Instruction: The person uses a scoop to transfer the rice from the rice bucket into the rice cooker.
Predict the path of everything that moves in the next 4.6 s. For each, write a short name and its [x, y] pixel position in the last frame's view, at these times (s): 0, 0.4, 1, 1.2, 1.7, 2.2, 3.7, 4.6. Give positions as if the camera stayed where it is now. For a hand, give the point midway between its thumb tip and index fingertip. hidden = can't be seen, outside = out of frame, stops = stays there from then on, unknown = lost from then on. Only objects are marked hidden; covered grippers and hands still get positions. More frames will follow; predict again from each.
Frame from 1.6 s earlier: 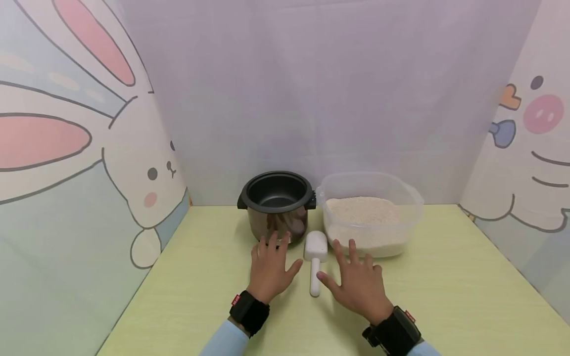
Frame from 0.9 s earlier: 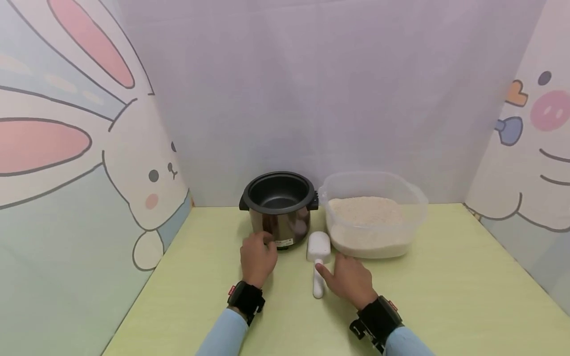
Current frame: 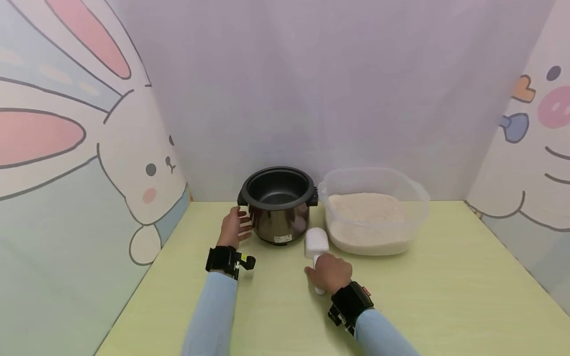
white plastic rice scoop: [317, 252] [317, 252] [318, 253] [319, 252] [322, 246] [322, 233] [384, 195] [368, 210]
left hand: [245, 211] [243, 200] [247, 197] stops
right hand: [317, 274] [322, 270] [323, 268] [325, 269] [331, 262] [334, 249] [390, 210] [376, 219]

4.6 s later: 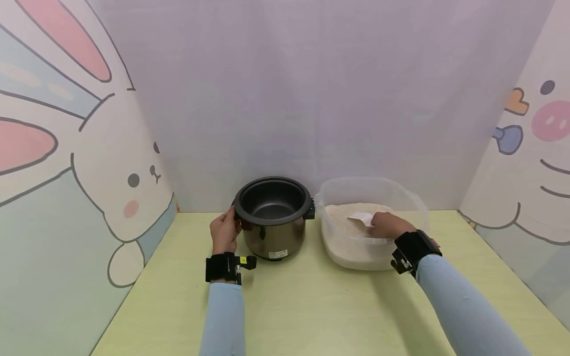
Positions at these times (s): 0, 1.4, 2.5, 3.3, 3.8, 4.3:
white plastic rice scoop: [367, 222] [356, 223] [361, 193] [322, 176] [314, 174] [313, 173]
right hand: [375, 231] [360, 228] [366, 198] [328, 183] [324, 185] [320, 184]

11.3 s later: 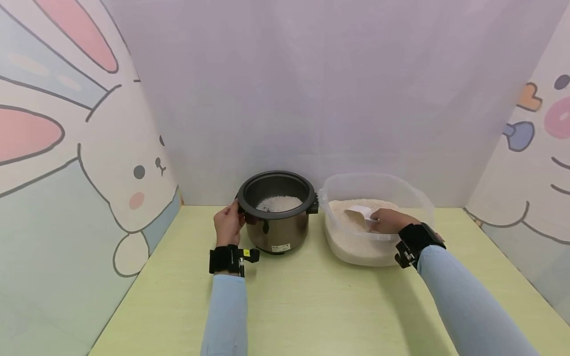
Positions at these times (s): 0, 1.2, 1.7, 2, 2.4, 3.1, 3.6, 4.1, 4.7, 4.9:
white plastic rice scoop: [366, 220] [357, 220] [356, 220] [355, 219] [354, 215] [359, 206] [368, 185] [352, 172] [325, 170] [322, 171]
right hand: [373, 228] [362, 225] [363, 225] [364, 223] [364, 219] [369, 209] [372, 189] [354, 179] [330, 181] [329, 183]

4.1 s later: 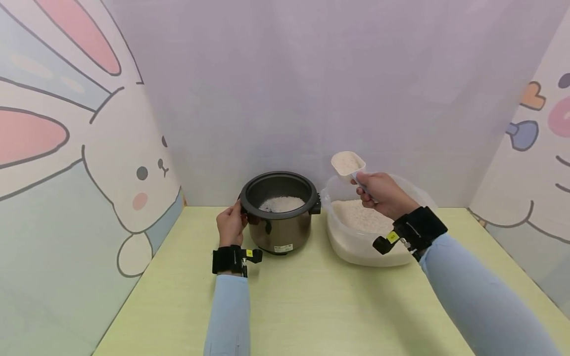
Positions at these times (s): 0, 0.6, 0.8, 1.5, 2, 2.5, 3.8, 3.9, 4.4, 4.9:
white plastic rice scoop: [354, 172] [327, 170] [324, 172] [317, 174] [317, 177] [317, 175] [314, 171] [313, 171] [312, 173] [307, 172]
right hand: [356, 179] [333, 181] [331, 183] [322, 186] [321, 189] [321, 189] [319, 183] [319, 183] [318, 184] [314, 184]

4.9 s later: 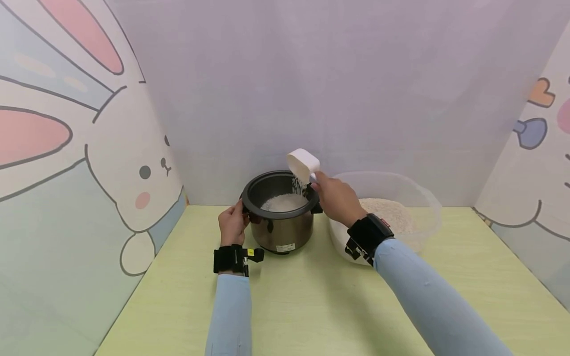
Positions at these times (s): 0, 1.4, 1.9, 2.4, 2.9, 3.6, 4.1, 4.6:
white plastic rice scoop: [309, 171] [304, 179] [331, 172] [370, 187] [387, 192] [397, 202] [392, 207] [384, 213]
right hand: [317, 183] [318, 188] [343, 185] [379, 198] [394, 208] [406, 217] [403, 221] unknown

